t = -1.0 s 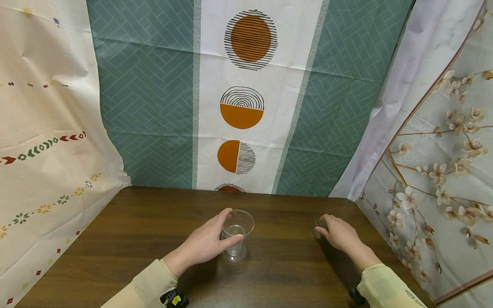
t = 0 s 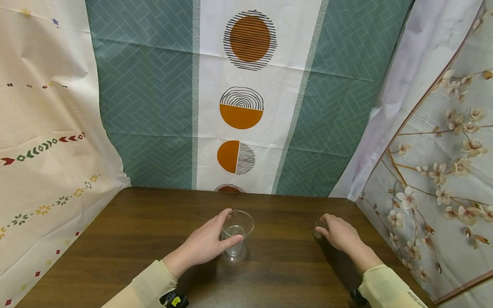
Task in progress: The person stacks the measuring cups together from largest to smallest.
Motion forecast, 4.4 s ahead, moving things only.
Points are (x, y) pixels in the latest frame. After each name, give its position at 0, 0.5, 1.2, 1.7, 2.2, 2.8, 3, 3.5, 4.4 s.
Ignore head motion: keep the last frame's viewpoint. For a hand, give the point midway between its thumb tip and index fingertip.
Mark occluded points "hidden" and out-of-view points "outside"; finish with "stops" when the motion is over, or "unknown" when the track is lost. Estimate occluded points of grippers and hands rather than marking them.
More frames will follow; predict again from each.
small clear measuring cup: (320, 228) (319, 227) (316, 227) (313, 227) (311, 227) (308, 227) (306, 226) (304, 225) (299, 223)
right hand: (317, 227) (316, 226) (313, 226) (310, 226) (307, 225) (304, 224) (303, 224) (301, 224) (295, 222)

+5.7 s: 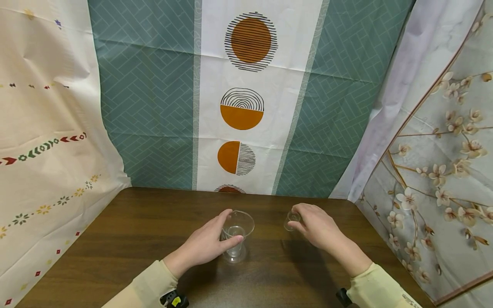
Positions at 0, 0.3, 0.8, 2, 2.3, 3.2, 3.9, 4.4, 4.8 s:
small clear measuring cup: (292, 221) (290, 220) (287, 219) (278, 215) (276, 214) (269, 211) (263, 209) (258, 208) (254, 209)
right hand: (288, 220) (286, 219) (283, 218) (275, 213) (272, 213) (267, 212) (260, 210) (254, 209) (250, 209)

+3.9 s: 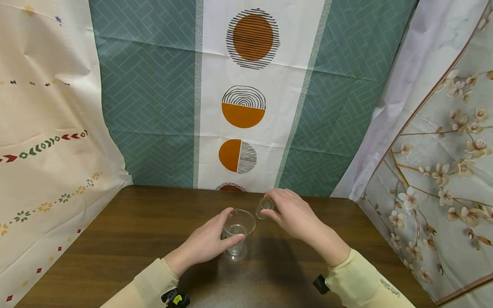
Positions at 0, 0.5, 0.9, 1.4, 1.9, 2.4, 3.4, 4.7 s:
small clear measuring cup: (264, 208) (259, 206) (255, 208) (249, 212) (244, 218) (241, 222) (239, 227) (237, 230)
right hand: (261, 209) (255, 207) (251, 208) (244, 211) (239, 217) (236, 221) (234, 225) (233, 231)

